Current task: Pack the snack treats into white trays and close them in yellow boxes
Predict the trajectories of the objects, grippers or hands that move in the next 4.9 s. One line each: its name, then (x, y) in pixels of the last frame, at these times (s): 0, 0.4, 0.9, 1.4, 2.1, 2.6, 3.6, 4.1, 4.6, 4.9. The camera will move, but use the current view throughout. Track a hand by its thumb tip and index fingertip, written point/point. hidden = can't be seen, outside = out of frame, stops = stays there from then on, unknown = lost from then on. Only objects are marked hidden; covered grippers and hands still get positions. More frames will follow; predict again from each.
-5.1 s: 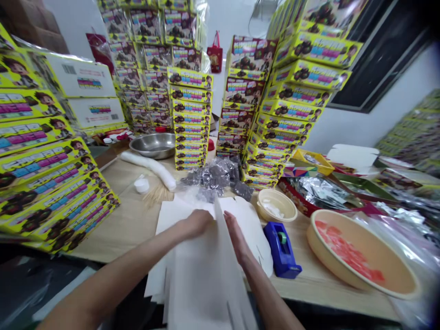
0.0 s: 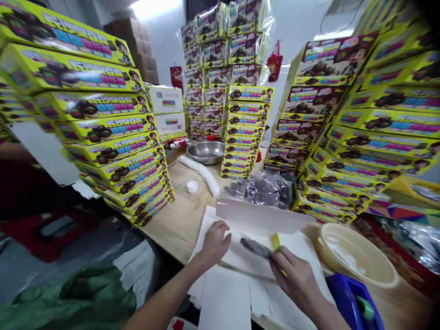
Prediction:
small white plastic cup: (192, 186) (193, 184) (197, 179) (216, 227) (237, 248) stops
left hand: (226, 234)/(228, 232) (196, 187)/(194, 182) (205, 175)/(195, 172) (224, 232)/(221, 219) (242, 259)/(239, 224) (245, 256)/(244, 228) (259, 262)/(255, 248) unknown
right hand: (277, 264)/(273, 266) (270, 260)/(266, 263) (329, 256)/(326, 257) unknown

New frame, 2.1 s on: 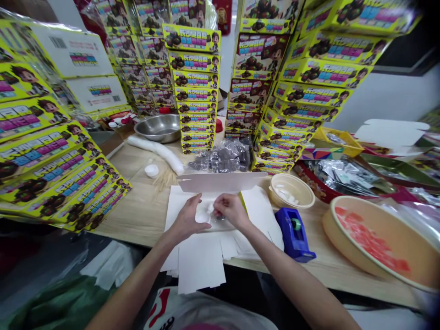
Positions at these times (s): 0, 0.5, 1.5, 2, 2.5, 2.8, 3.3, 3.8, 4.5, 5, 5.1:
foil sachet with green print: hidden hidden hidden hidden hidden (365, 176) (309, 207) (260, 210) (227, 204) (230, 214) (230, 214)
silver foil sachet: hidden hidden hidden hidden hidden hidden hidden (327, 189) (270, 219) (268, 227) (268, 227)
left hand: (210, 224)/(204, 195) (211, 221)/(208, 198) (224, 222)/(220, 211) unknown
right hand: (218, 204)/(218, 206) (324, 207)/(322, 205) (240, 206)/(238, 203) (352, 179)/(350, 174) (366, 180)/(362, 181) (383, 169)/(375, 173) (338, 171)/(342, 174) (343, 187)/(341, 194) (276, 210)/(282, 220) (267, 210)/(271, 204) (266, 194)/(268, 184)

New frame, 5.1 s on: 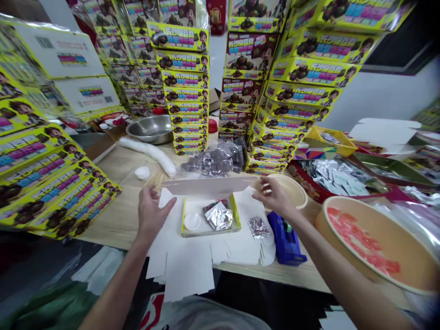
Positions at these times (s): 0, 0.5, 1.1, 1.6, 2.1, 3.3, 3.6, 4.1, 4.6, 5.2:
yellow printed snack box: (210, 212) (211, 216) (207, 206) (203, 206) (201, 206) (207, 207) (213, 207) (227, 213) (228, 216) (226, 223)
left hand: (176, 198)/(163, 188) (185, 207)/(188, 197) (185, 211)/(186, 198) (186, 203)/(183, 197) (184, 202)/(178, 189) (199, 213)/(213, 202) (213, 207)/(224, 199) (227, 217)/(237, 205) (227, 218)/(236, 207) (230, 229)/(238, 216)
right hand: (253, 197)/(256, 186) (237, 205)/(234, 203) (227, 215)/(229, 199) (235, 184)/(236, 187) (228, 207)/(227, 195) (225, 208)/(217, 192) (294, 232)/(290, 225) (296, 250)/(294, 252) (306, 269)/(302, 271) (241, 229)/(238, 238)

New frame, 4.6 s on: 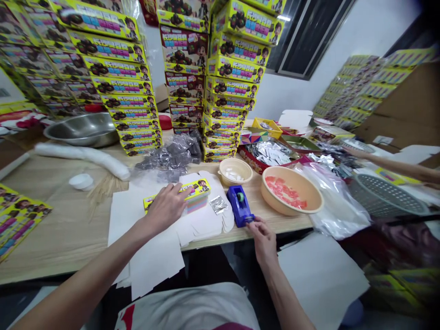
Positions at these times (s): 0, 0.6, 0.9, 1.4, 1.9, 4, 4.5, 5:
yellow printed snack box: (184, 198) (181, 204) (177, 199) (179, 194) (183, 193) hidden outside outside
left hand: (185, 200)/(192, 189) (188, 208)/(193, 196) (194, 198)/(193, 183) (192, 195)/(191, 180) (184, 201)/(184, 183) unknown
right hand: (251, 221)/(250, 224) (195, 204)/(196, 213) (193, 200)/(194, 209) (193, 202)/(192, 203) (245, 211)/(245, 213) unknown

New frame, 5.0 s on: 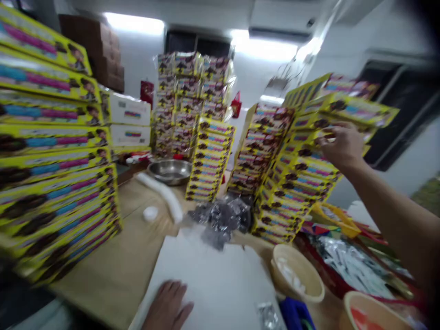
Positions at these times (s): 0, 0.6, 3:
yellow printed snack box: (210, 284) (211, 313) outside
silver foil sachet: (267, 315) (267, 315) outside
left hand: (189, 304)/(190, 292) (137, 271)/(144, 276) (186, 269)/(186, 292)
right hand: (319, 137)/(324, 132) outside unknown

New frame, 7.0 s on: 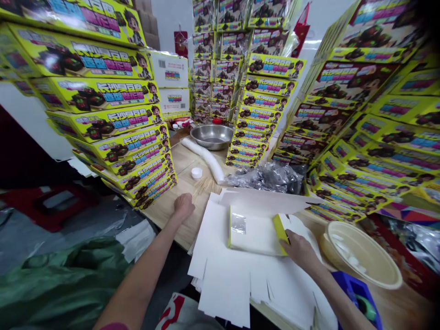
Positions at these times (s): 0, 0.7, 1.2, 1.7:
small white plastic cup: (197, 172) (197, 172) (198, 170) (199, 160)
left hand: (188, 206)/(190, 204) (197, 199)/(195, 196) (200, 171)/(196, 167) (202, 164)/(197, 156)
right hand: (285, 239)/(286, 241) (242, 227)/(237, 230) (313, 219)/(310, 217) (286, 173)/(292, 178)

